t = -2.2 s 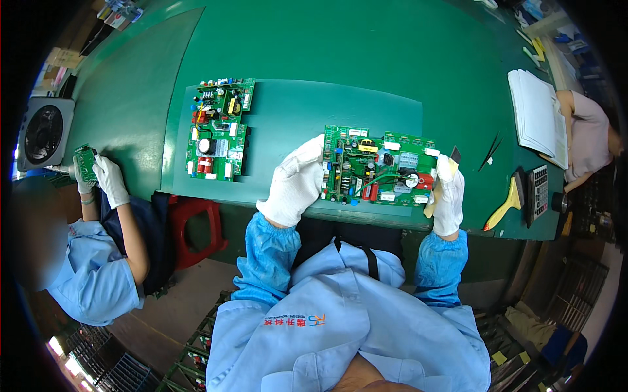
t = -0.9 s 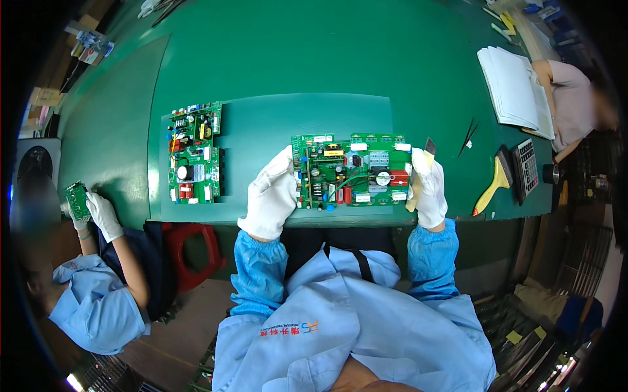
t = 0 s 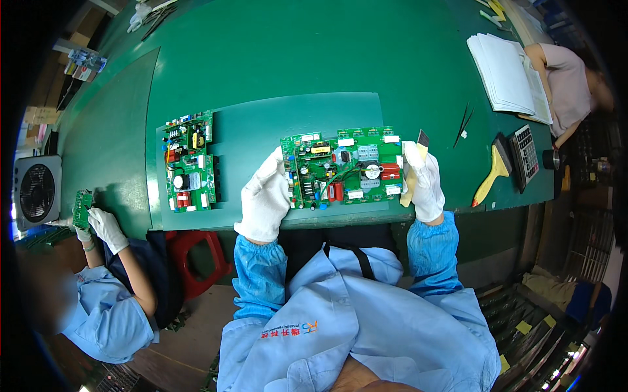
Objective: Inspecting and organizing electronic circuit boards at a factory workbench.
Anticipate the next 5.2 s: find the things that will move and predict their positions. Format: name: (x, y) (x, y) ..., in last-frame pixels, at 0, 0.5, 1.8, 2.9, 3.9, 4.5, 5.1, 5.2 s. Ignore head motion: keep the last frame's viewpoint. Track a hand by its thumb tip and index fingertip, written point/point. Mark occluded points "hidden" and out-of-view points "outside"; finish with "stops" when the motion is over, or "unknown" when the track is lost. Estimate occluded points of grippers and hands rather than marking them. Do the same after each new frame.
left hand: (268, 163)/(288, 144) (267, 164)/(290, 143) (268, 166)/(291, 143) (268, 166)/(291, 144) (265, 165)/(291, 141) (289, 161)/(285, 137) (297, 176)/(273, 136) (297, 177)/(274, 136)

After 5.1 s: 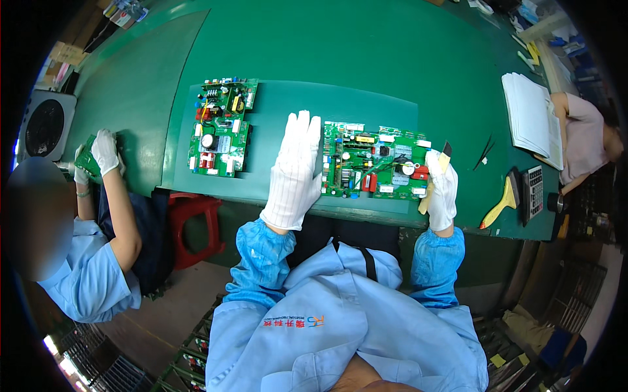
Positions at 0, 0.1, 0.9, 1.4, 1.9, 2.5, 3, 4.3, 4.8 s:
green circuit board with components: (375, 162) (376, 162) (376, 164) (376, 166) (376, 167) (377, 172) (394, 187) (382, 166) (383, 167)
left hand: (328, 164)/(318, 119) (328, 164)/(319, 119) (325, 166)/(317, 121) (325, 169)/(312, 122) (322, 171)/(311, 124) (327, 176)/(316, 130) (358, 201)/(379, 193) (338, 162)/(349, 152) (311, 147)/(341, 148)
right hand: (432, 157)/(422, 154) (434, 156)/(424, 152) (441, 159)/(427, 154) (439, 159)/(425, 156) (440, 160)/(427, 155) (438, 158)/(426, 156) (447, 158)/(432, 157) stops

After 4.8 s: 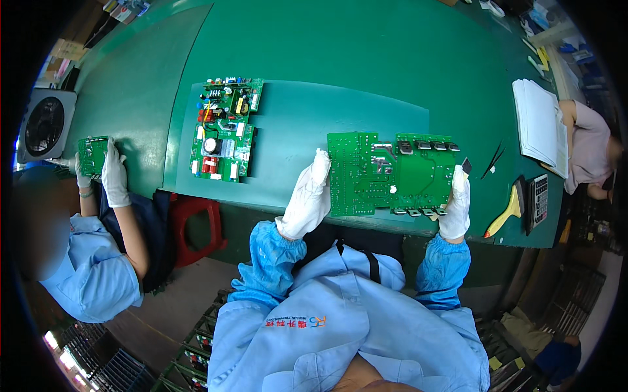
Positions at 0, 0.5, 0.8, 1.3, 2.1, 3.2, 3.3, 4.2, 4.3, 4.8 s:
small blade with yellow taped handle: (464, 171) (464, 168) (464, 168) (464, 167) (463, 168) (463, 168) (463, 168) (465, 174) (465, 178) (434, 200)
left hand: (318, 153)/(349, 154) (319, 152)/(348, 149) (319, 151)/(348, 149) (319, 149)/(348, 146) (318, 148)/(347, 147) (316, 147)/(348, 146) (315, 147)/(346, 146) (322, 154)/(345, 146) (334, 154)/(347, 139) (331, 150)/(351, 140)
right hand: (458, 170)/(443, 162) (456, 172)/(442, 166) (459, 169)/(441, 164) (451, 179)/(445, 164) (450, 179)/(444, 158) (456, 170)/(441, 166) (456, 170)/(441, 166) (455, 171)/(440, 165) (451, 170)/(440, 161) (436, 204)/(433, 187)

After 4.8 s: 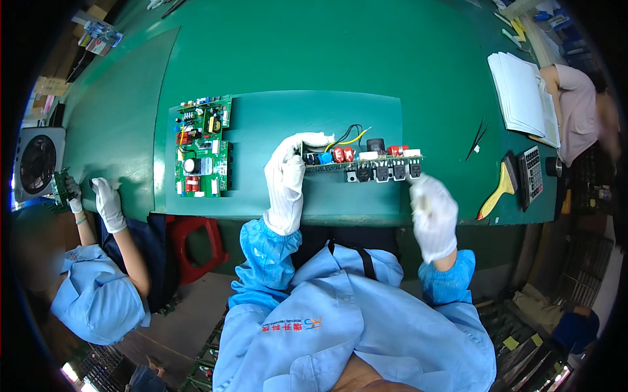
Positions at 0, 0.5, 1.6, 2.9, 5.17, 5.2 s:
green circuit board with components: (361, 161) (361, 165) (358, 148) (358, 146) (402, 165) (401, 169)
small blade with yellow taped handle: (416, 188) (382, 215) (402, 198) (404, 185) (394, 234) (388, 233)
left hand: (298, 154)/(320, 140) (299, 154)/(319, 147) (287, 127)/(317, 134) (290, 126)/(318, 132) (345, 175)/(365, 158) (346, 178)/(367, 162)
right hand: (418, 192)/(413, 176) (377, 209)/(375, 189) (392, 205)/(407, 183) (401, 186)/(410, 185) (385, 214)/(384, 193) (382, 215)/(381, 195)

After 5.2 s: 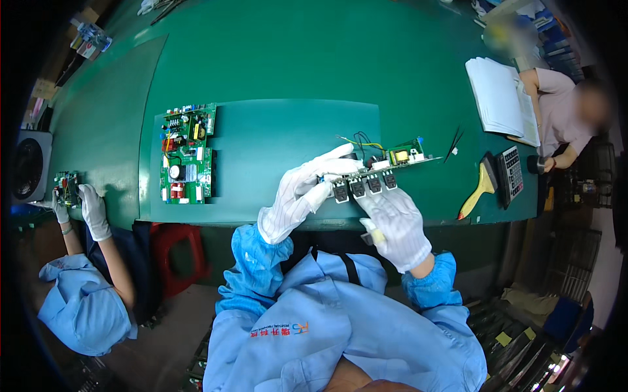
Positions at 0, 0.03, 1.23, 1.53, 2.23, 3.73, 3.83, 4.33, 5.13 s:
green circuit board with components: (381, 170) (380, 173) (383, 165) (382, 162) (381, 160) (361, 167) (362, 168) (365, 171) (364, 174)
small blade with yellow taped handle: (376, 236) (370, 236) (345, 232) (355, 226) (436, 175) (437, 155) (438, 157) (443, 162) (444, 164)
left hand: (327, 180)/(345, 164) (328, 183)/(347, 167) (328, 170)/(346, 158) (330, 168)/(347, 157) (327, 161)/(343, 150) (302, 138)/(326, 136) (302, 140)/(326, 136) (296, 140)/(326, 139) (291, 140)/(318, 139)
right hand: (366, 218)/(364, 197) (363, 219)/(362, 200) (345, 219)/(341, 194) (356, 214)/(350, 191) (429, 161)/(419, 152) (422, 155)/(417, 160) (423, 156)/(418, 161) (427, 162)/(424, 161) (428, 167)/(423, 163)

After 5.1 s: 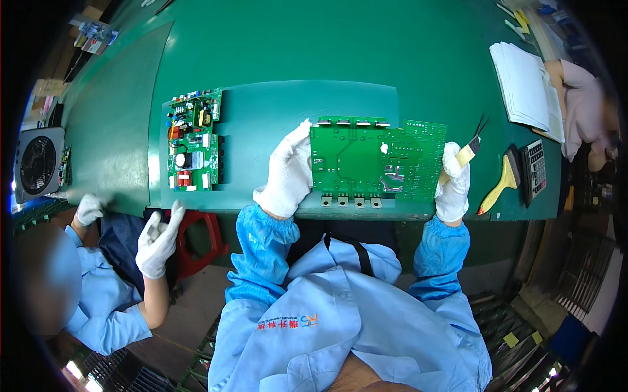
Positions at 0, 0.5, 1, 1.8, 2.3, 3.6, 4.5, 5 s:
left hand: (299, 124)/(329, 123) (297, 128)/(319, 122) (294, 126)/(315, 122) stops
right hand: (448, 157)/(443, 151) (446, 161)/(437, 156) (440, 162)/(433, 159) (438, 165)/(431, 157) stops

